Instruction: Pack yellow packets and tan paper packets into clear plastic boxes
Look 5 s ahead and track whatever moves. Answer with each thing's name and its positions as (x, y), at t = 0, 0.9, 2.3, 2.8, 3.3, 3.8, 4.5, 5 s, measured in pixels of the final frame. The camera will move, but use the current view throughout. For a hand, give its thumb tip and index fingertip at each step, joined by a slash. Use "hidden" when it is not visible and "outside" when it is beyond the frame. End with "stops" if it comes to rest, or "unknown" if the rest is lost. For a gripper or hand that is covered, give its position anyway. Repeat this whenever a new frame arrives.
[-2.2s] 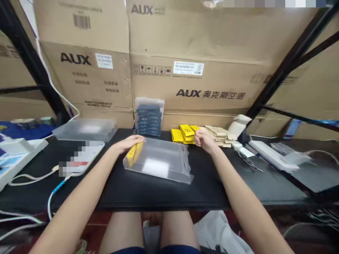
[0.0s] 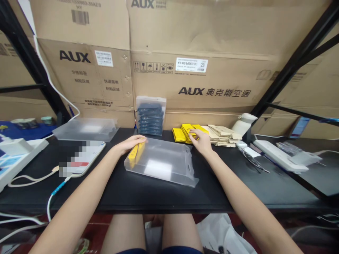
yellow packet: (179, 133) (178, 133) (186, 131) (188, 136) (180, 140) (184, 136) (190, 131) (190, 131)
right hand: (190, 135)/(188, 133) (181, 134)/(177, 135) (196, 128)/(197, 130) (192, 129)/(192, 131) (186, 135)/(186, 135) (188, 134)/(188, 134) (192, 133)/(192, 130) (193, 128)/(191, 130)

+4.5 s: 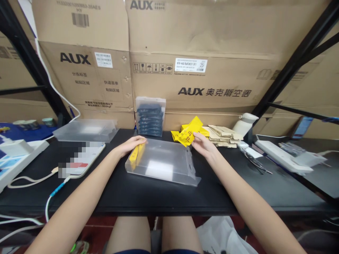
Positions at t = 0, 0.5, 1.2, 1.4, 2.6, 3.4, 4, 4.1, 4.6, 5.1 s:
yellow packet: (190, 131) (190, 132) (196, 131) (198, 131) (194, 133) (195, 131) (194, 133) (195, 133) (193, 134) (193, 135)
right hand: (192, 133)/(192, 130) (193, 129)/(191, 130) (197, 126)/(193, 129) (194, 128)/(193, 129) (187, 140)/(186, 136) (191, 139)/(186, 136) (189, 140)/(186, 136) (187, 142)/(186, 136) (196, 131)/(186, 135) (192, 131)/(185, 136)

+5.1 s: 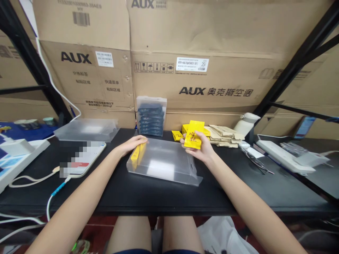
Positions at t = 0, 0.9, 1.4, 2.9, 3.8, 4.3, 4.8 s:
clear plastic box: (162, 162) (163, 156) (162, 156) (162, 157) (156, 152) stops
yellow packet: (194, 134) (191, 129) (194, 126) (198, 132) (193, 146) (187, 145) (189, 150)
left hand: (148, 140)/(148, 142) (148, 138)/(147, 141) (147, 139)/(147, 141) (147, 139)/(147, 141) (142, 136)/(141, 138) stops
right hand: (194, 130)/(186, 135) (188, 130)/(190, 137) (189, 137)/(187, 133) (192, 134)/(194, 127) (193, 137)/(195, 139) (195, 143)/(193, 139) (195, 144)/(195, 141)

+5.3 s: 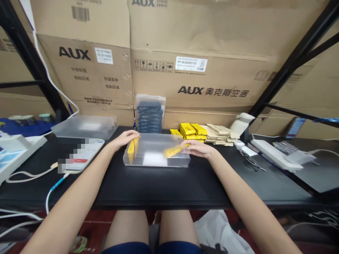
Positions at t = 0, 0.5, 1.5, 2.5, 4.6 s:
clear plastic box: (156, 150) (167, 160) (177, 170) stops
yellow packet: (176, 150) (169, 159) (150, 161) (152, 159) hidden
left hand: (141, 135)/(141, 137) (150, 140)/(150, 141) (160, 145)/(160, 146) (160, 144)/(159, 146) (158, 142)/(159, 143)
right hand: (186, 148)/(182, 147) (178, 151)/(173, 151) (153, 167)/(148, 156) (152, 170)/(148, 157) unknown

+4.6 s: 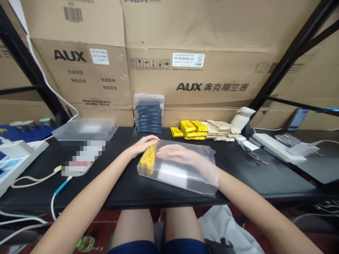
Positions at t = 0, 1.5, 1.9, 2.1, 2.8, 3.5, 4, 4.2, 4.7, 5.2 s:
clear plastic box: (177, 166) (156, 161) (156, 160) (154, 161) (154, 163) (156, 165) (157, 155) (157, 155) (157, 154) (157, 152)
yellow packet: (176, 132) (178, 138) (180, 137) (181, 138) (178, 139) (193, 128) (202, 141) (206, 147) (199, 140) (199, 142)
left hand: (158, 140)/(160, 141) (143, 137)/(145, 135) (143, 137)/(143, 131) (141, 137)/(142, 131) (142, 136)/(141, 133) (144, 142)/(146, 136) (144, 138)/(143, 134) stops

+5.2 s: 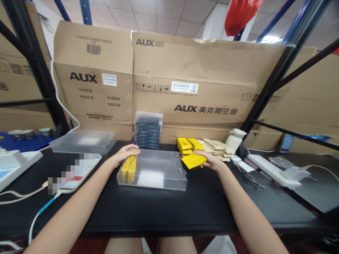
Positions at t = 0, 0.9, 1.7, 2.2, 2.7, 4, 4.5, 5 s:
clear plastic box: (153, 169) (152, 169) (153, 169) (154, 168) (155, 169) (159, 173) (161, 179) (162, 180)
yellow packet: (132, 167) (132, 167) (133, 167) (133, 167) (134, 167) (137, 170) (137, 173) (137, 172)
yellow packet: (194, 161) (182, 167) (173, 162) (169, 165) (167, 165) (166, 166) (155, 172) (150, 170)
left hand: (140, 152)/(139, 148) (140, 152)/(139, 148) (141, 152)/(139, 148) (142, 152)/(139, 149) (142, 153)/(140, 150) (145, 156)/(144, 153) (147, 158)/(146, 155) (148, 158)/(147, 155)
right hand: (193, 154)/(193, 155) (186, 168)/(183, 163) (180, 164)/(181, 165) (177, 170)/(172, 165) (175, 170)/(168, 163) (172, 170)/(168, 162) (163, 174)/(157, 167) (155, 170)/(152, 164)

